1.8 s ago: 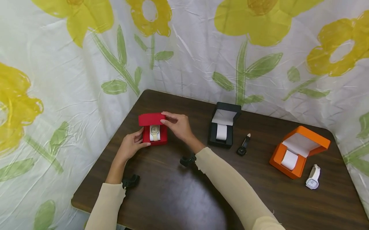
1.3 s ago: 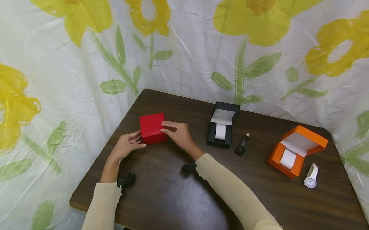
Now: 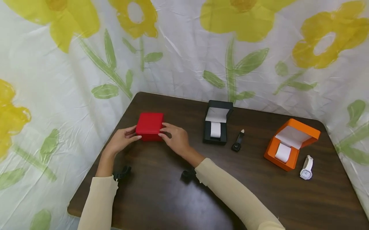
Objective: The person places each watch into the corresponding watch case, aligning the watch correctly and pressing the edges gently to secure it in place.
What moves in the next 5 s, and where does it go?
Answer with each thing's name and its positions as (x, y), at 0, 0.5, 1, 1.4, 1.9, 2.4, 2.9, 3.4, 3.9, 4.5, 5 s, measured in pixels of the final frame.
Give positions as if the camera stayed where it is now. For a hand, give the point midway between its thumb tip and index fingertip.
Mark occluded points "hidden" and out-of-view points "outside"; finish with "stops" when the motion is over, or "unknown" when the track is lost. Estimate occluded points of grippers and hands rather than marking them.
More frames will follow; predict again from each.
black wristwatch: (236, 146) (236, 146) (236, 146) (236, 146) (236, 146) (238, 146) (238, 146) (243, 143) stops
left hand: (136, 131) (150, 124) (183, 130) (195, 130) (200, 131) (204, 130) (210, 129) stops
right hand: (157, 133) (184, 141) (214, 144) (236, 144) (243, 143) (238, 145) (237, 147) (241, 142) stops

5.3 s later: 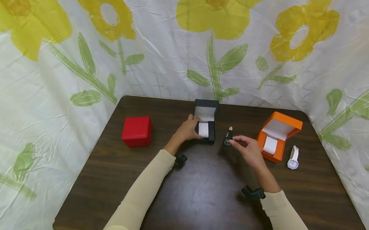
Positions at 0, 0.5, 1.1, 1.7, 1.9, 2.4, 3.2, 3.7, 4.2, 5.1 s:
black wristwatch: (228, 141) (227, 142) (227, 142) (230, 141) (231, 140) (229, 139) (223, 136) (217, 138) (214, 138) (211, 136)
white watch cushion: (204, 130) (203, 131) (203, 130) (202, 129) (202, 130) (205, 135) (207, 142) (206, 142) (205, 139) (204, 135)
left hand: (200, 130) (200, 130) (200, 130) (198, 130) (198, 132) (200, 136) (203, 142) (203, 142) (202, 140) (199, 136)
right hand: (228, 140) (227, 141) (228, 141) (231, 140) (231, 139) (230, 138) (225, 134) (218, 135) (215, 135) (212, 143)

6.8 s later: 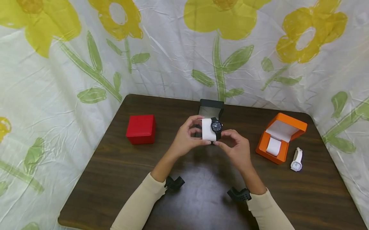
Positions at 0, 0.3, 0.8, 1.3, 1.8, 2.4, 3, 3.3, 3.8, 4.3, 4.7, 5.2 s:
black wristwatch: (216, 127) (216, 126) (216, 126) (214, 125) (215, 124) (217, 124) (212, 126) (214, 129) (217, 132) (218, 134) stops
white watch cushion: (209, 130) (209, 129) (209, 128) (208, 128) (208, 128) (209, 127) (206, 128) (207, 131) (209, 135) (209, 137) stops
left hand: (204, 130) (204, 130) (204, 130) (203, 129) (203, 128) (205, 127) (201, 129) (202, 131) (204, 135) (205, 137) stops

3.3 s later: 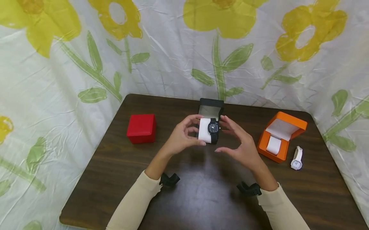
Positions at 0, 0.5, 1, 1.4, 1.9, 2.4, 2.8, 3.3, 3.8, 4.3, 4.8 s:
black wristwatch: (213, 128) (216, 131) (217, 133) (219, 133) (218, 134) (215, 133) (215, 131) (213, 135) (215, 138) (214, 140) (212, 135)
white watch cushion: (206, 130) (208, 134) (209, 135) (210, 136) (210, 138) (211, 137) (212, 135) (211, 136) (211, 138) (212, 140) (210, 137)
left hand: (202, 131) (204, 134) (205, 136) (206, 137) (206, 138) (207, 137) (207, 135) (207, 136) (208, 139) (208, 140) (205, 136)
right hand: (219, 135) (217, 136) (216, 138) (216, 139) (216, 140) (213, 138) (213, 137) (212, 139) (214, 139) (212, 142) (214, 139)

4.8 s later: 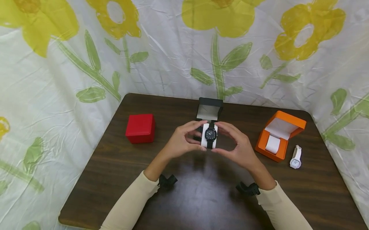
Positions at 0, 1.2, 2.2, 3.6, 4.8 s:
black wristwatch: (210, 135) (210, 132) (208, 122) (207, 125) (207, 126)
white watch cushion: (209, 136) (210, 133) (208, 125) (207, 128) (207, 129)
left hand: (204, 136) (205, 134) (203, 124) (202, 127) (201, 128)
right hand: (213, 138) (213, 136) (210, 126) (208, 128) (208, 129)

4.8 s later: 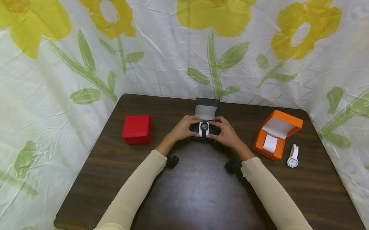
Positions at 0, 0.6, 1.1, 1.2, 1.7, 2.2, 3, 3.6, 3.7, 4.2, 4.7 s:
left hand: (199, 128) (199, 128) (190, 105) (191, 99) (195, 103) (194, 105) (192, 126) stops
right hand: (205, 129) (206, 129) (224, 109) (225, 102) (215, 102) (216, 105) (214, 106) (214, 111) (214, 110) (212, 112) (212, 117)

